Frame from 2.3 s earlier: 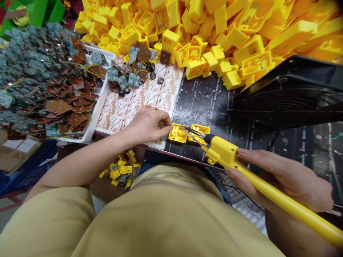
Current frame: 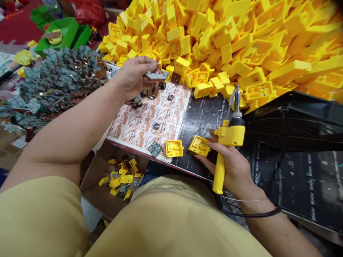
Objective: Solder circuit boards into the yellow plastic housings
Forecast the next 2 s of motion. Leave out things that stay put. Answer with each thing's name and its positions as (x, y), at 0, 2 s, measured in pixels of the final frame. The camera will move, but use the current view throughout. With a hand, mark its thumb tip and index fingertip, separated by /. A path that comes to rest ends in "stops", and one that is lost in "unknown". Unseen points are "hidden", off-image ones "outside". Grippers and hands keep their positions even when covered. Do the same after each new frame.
yellow soldering gun: (229, 139) (268, 188)
small circuit board with wires: (157, 75) (175, 145)
left hand: (162, 67)/(159, 72) (188, 144)/(186, 146)
right hand: (199, 154)/(206, 143) (261, 195)/(273, 193)

